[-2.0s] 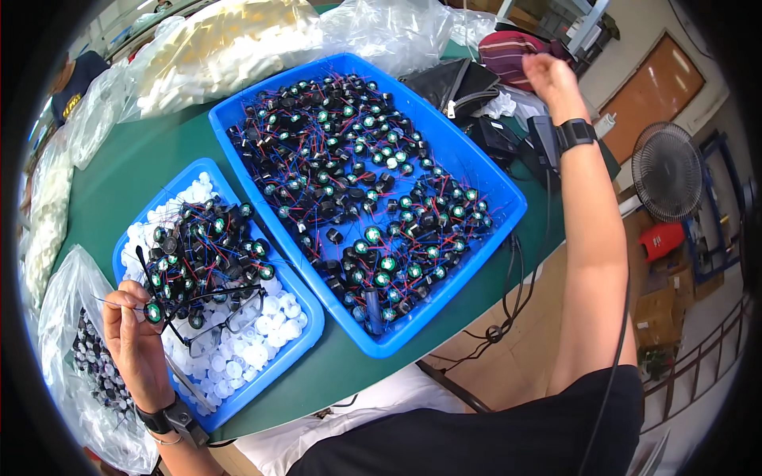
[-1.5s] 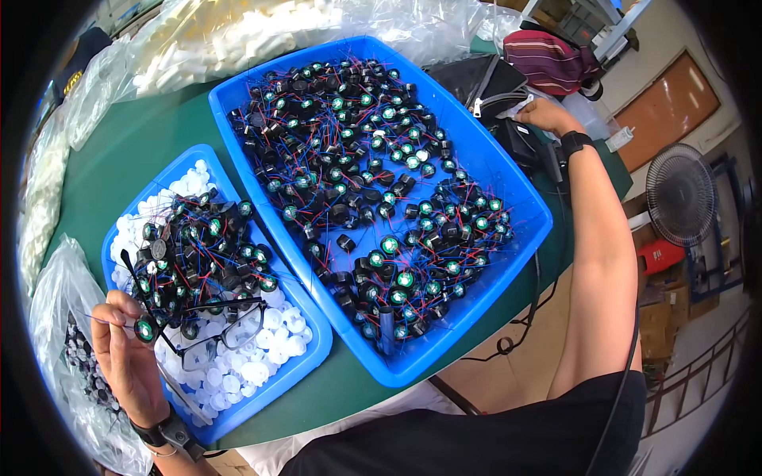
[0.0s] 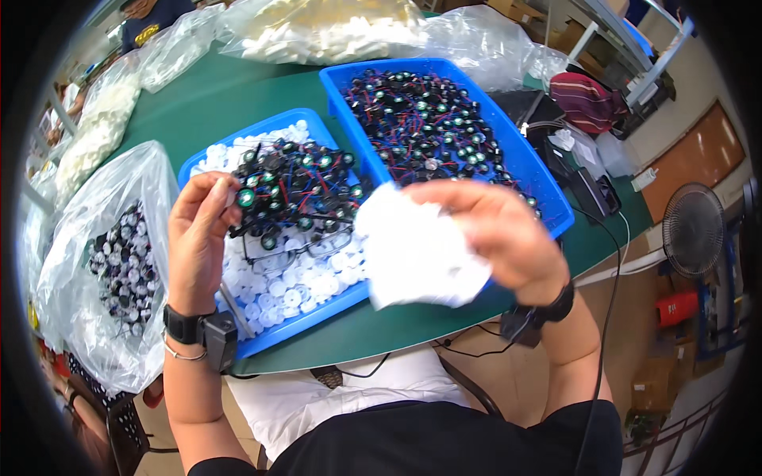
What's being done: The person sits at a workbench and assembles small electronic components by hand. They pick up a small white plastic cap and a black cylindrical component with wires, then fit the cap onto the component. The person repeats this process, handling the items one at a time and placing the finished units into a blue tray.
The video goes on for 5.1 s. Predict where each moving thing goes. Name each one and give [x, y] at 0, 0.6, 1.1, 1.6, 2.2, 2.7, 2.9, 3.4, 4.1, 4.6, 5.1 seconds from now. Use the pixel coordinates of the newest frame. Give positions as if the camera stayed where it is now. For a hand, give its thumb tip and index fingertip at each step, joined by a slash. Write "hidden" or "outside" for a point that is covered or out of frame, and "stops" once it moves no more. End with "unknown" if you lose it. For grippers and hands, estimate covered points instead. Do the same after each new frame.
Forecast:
black wired component with white cap: [244, 198] [251, 194] [253, 193] [258, 193] [253, 198] [258, 187] [251, 208] hidden hidden hidden hidden
white paper tissue: [417, 252] hidden hidden outside outside outside hidden hidden hidden outside hidden
left hand: [216, 186]/[226, 183] [224, 180]/[235, 172] [225, 178]/[239, 170] [234, 175]/[242, 178] [233, 174]/[240, 177] [223, 178]/[236, 166] [226, 170]/[233, 169] [229, 176]/[237, 166] [229, 176]/[238, 170] [231, 173]/[247, 179] [240, 177]/[255, 184]
right hand: [458, 233]/[419, 200] outside outside outside outside outside outside outside outside outside outside

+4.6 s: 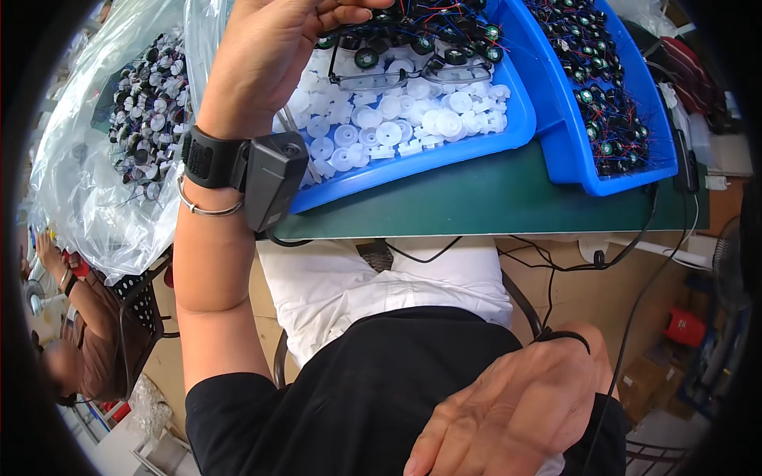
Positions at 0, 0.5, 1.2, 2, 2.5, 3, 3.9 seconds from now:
black wired component with white cap: hidden hidden [389, 6] [390, 4] [382, 5] [387, 4] [370, 5]
white paper tissue: [551, 466] hidden hidden hidden hidden [541, 469] [704, 128]
right hand: outside outside outside [586, 475]/outside outside [538, 460]/[481, 463] [710, 128]/[706, 124]

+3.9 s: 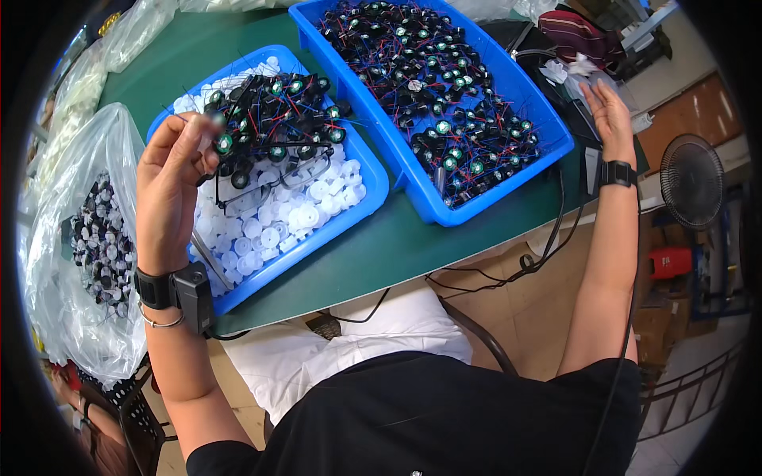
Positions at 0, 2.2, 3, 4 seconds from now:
left hand: [190, 123]/[202, 132] [212, 114]/[225, 122] [196, 119]/[210, 124] [203, 118]/[214, 122]

